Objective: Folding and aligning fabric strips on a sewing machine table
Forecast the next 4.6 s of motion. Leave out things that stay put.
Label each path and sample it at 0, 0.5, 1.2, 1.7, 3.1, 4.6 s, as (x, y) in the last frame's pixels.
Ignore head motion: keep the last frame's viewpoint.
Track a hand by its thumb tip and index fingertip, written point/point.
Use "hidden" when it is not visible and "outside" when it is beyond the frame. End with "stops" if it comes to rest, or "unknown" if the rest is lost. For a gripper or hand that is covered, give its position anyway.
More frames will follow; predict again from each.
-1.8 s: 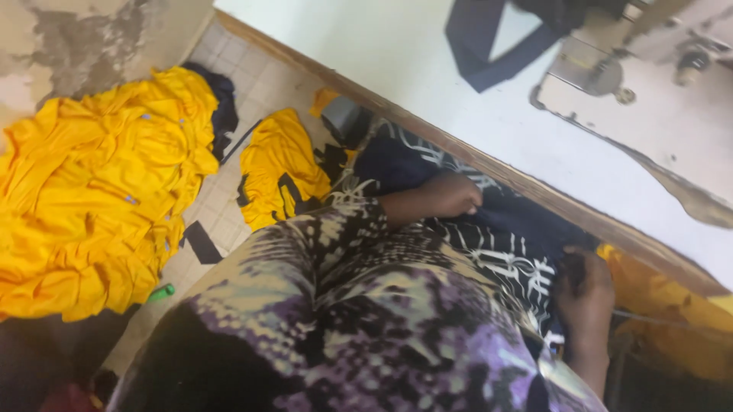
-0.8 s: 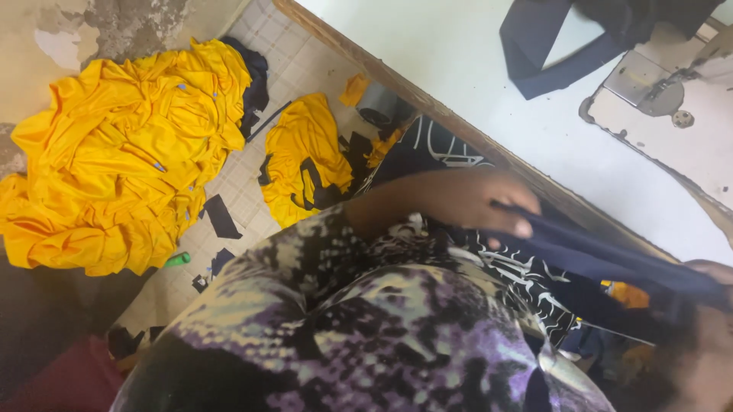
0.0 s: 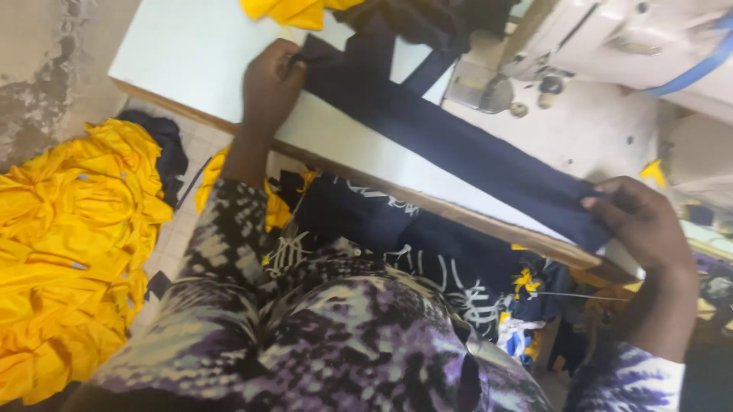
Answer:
navy fabric strip: (447, 143) (444, 139) (414, 150) (428, 177) (473, 145) (452, 164)
left hand: (298, 69)/(302, 61) (317, 59)/(300, 53) (256, 94)/(280, 87) (282, 153)/(274, 117) (491, 126)/(497, 124) (478, 103)/(477, 99)
right hand: (586, 204)/(593, 202) (592, 208)/(596, 191) (571, 265)/(556, 221) (580, 242)/(592, 239) (535, 114)/(540, 99) (490, 144)/(504, 137)

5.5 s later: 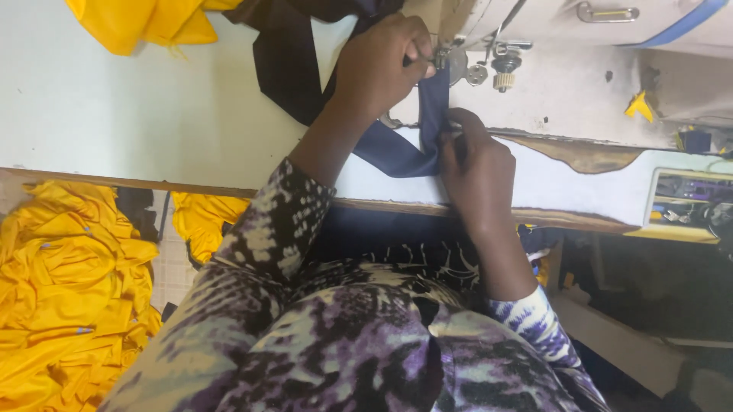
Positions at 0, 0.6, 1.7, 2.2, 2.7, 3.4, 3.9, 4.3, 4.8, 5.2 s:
navy fabric strip: (407, 158) (416, 126) (428, 143) (414, 155) (387, 115) (351, 89) (377, 71) (402, 72) (393, 42) (370, 73)
left hand: (428, 69)/(424, 61) (410, 114)/(420, 88) (418, 119)/(423, 116) (393, 54)/(402, 46) (402, 115)/(420, 99) (429, 92)/(419, 72) (429, 82)/(419, 61) (427, 77)/(416, 62) (426, 51)/(427, 23) (408, 89)/(405, 67)
right hand: (447, 139)/(447, 119) (449, 116)/(426, 124) (467, 118)/(470, 120) (438, 82)/(449, 93) (449, 95)/(457, 85) (446, 104)/(445, 93) (442, 104)/(436, 89) (446, 107)/(434, 91) (449, 115)/(434, 74) (495, 129)/(486, 106)

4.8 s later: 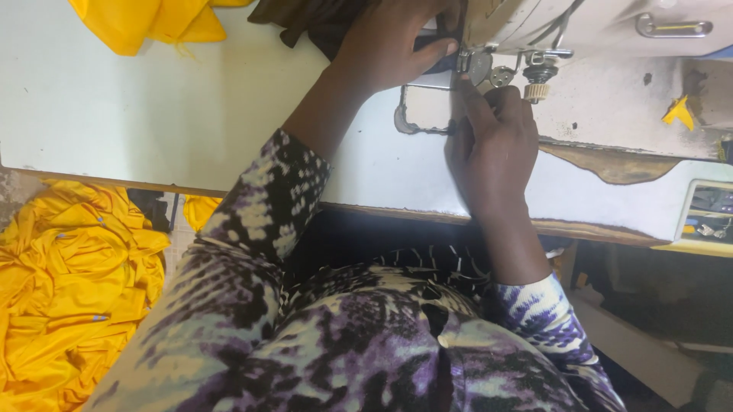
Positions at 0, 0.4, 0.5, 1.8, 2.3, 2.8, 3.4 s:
navy fabric strip: (412, 34) (389, 69) (414, 95) (420, 109) (423, 78) (371, 69) (355, 86)
left hand: (451, 50)/(453, 19) (430, 92)/(428, 69) (428, 74)/(452, 58) (457, 73)/(455, 48) (421, 34)/(440, 13) (389, 75)/(405, 81) (473, 264)/(488, 241)
right hand: (473, 121)/(460, 77) (524, 138)/(515, 113) (529, 143)/(521, 125) unknown

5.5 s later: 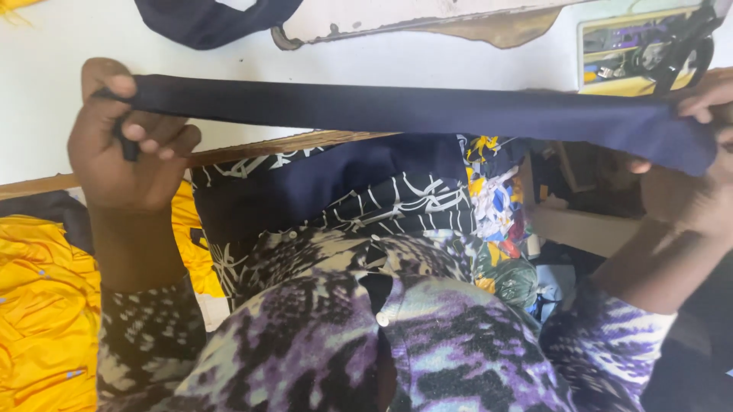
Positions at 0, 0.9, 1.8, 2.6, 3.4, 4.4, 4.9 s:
navy fabric strip: (412, 111) (281, 49) (312, 39) (342, 79) (345, 88) (329, 78) (313, 70)
left hand: (135, 92)/(125, 99) (20, 70)/(52, 98) (330, 15)/(342, 27) outside outside outside outside
right hand: (705, 131)/(690, 108) (574, 2)/(570, 50) outside/(341, 33) (348, 60)/(354, 74) (355, 56)/(352, 58) (348, 49)/(336, 16) (355, 34)/(348, 21)

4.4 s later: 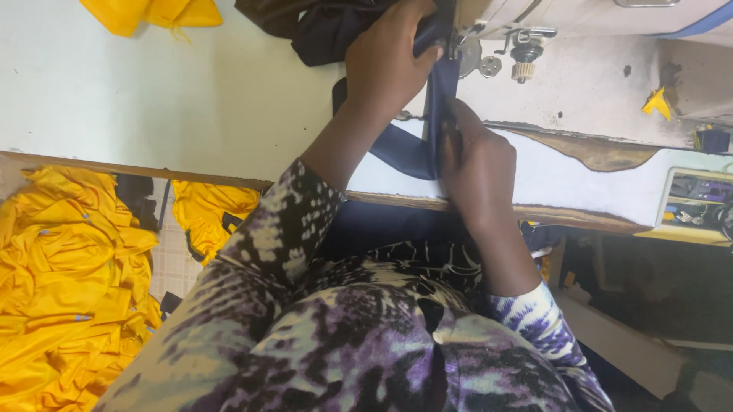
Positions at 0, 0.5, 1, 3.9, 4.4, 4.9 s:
navy fabric strip: (421, 147) (418, 146) (434, 126) hidden (450, 207) (468, 226)
red fabric scrap: hidden hidden hidden (553, 319) (524, 302) (535, 370)
left hand: (439, 51)/(431, 12) (441, 57)/(434, 22) (432, 94)/(456, 56) unknown
right hand: (450, 130)/(448, 99) (468, 130)/(465, 116) (527, 110)/(458, 94) (564, 327)/(562, 328) (531, 307)/(536, 300) (536, 252)/(510, 208)

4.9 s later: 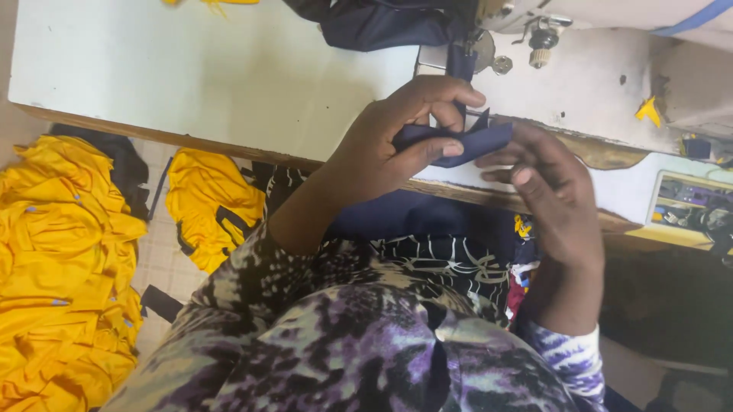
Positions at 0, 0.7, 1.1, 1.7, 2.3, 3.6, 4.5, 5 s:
navy fabric strip: (456, 143) (451, 123) (441, 120) (429, 94) (439, 74) (440, 52) (436, 46) (435, 92)
left hand: (458, 145)/(471, 104) (441, 112)/(454, 80) (435, 53)/(454, 38) (451, 105)/(465, 77) (451, 51)/(459, 50) (468, 66)/(465, 46) (458, 63)/(455, 32) (454, 85)/(466, 60)
right hand: (521, 172)/(497, 140) (480, 130)/(485, 126) (477, 72)/(492, 78) (479, 81)/(488, 91) (477, 81)/(488, 88) (473, 94)/(472, 70) (528, 113)/(520, 97) (524, 116)/(517, 106)

